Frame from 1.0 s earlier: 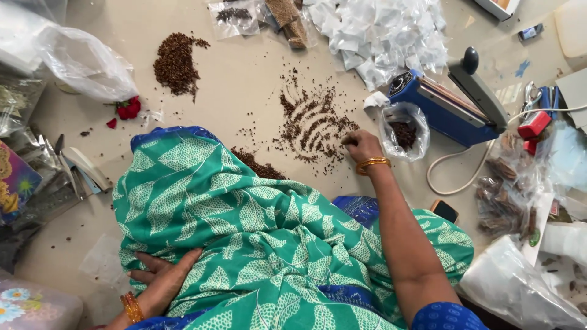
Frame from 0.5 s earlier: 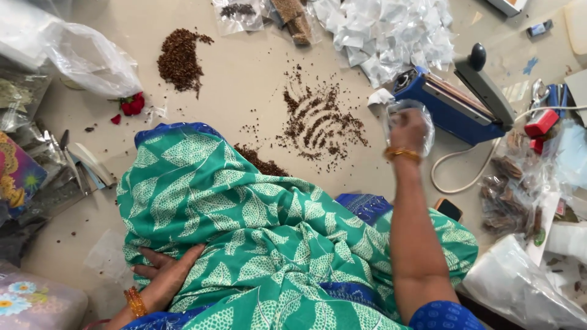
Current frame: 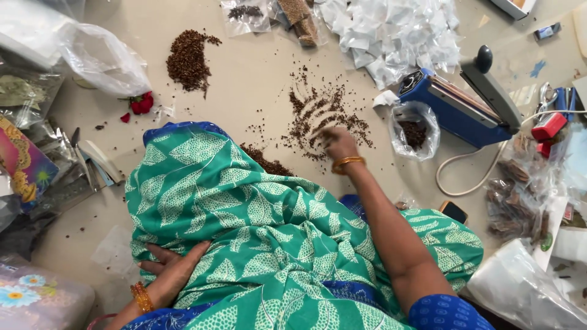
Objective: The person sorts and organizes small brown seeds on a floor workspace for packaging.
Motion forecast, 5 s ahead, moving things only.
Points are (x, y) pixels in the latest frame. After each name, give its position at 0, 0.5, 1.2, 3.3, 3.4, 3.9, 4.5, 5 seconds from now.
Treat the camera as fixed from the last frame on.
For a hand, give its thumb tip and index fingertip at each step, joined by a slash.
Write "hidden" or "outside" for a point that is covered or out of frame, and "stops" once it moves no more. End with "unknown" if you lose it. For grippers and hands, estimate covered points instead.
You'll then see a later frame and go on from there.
loose brown seeds: (323, 119) (320, 121) (321, 116) (288, 126) (288, 123) (263, 116) (267, 120) (267, 120)
small heap of brown seeds: (267, 163) (267, 163) (267, 163) (267, 163) (267, 163) (267, 163) (262, 137) (273, 140)
left hand: (206, 240)/(140, 253) (205, 239)/(141, 252) (205, 234)/(143, 250) (209, 239)/(143, 253) (209, 238)/(143, 252) (208, 237)/(145, 251) (125, 184)/(106, 161) (157, 195)/(138, 168)
right hand: (325, 142)/(315, 134) (334, 132)/(326, 124) (299, 107)/(294, 98) (334, 144)/(350, 109) (340, 160)/(357, 124) (264, 138)/(275, 103) (279, 162)/(270, 145) (265, 178)/(255, 161)

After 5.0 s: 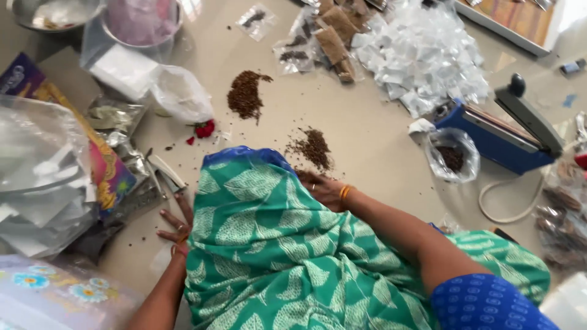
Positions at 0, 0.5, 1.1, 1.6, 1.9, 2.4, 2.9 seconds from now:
loose brown seeds: (313, 148) (313, 148) (313, 148) (243, 89) (230, 89) (255, 107) (255, 107)
small heap of brown seeds: (307, 176) (321, 175) (321, 175) hidden hidden hidden hidden
left hand: (206, 222)/(194, 197) (220, 225)/(197, 197) (222, 227)/(194, 193) (206, 220)/(196, 196) (200, 216)/(187, 190) (193, 219)/(188, 198) (232, 237)/(221, 215)
right hand: (300, 212)/(290, 197) (272, 180)/(260, 172) (336, 205)/(351, 166) (239, 104)/(273, 85) (232, 98)/(257, 75) (342, 186)/(348, 166) (415, 283)/(423, 266)

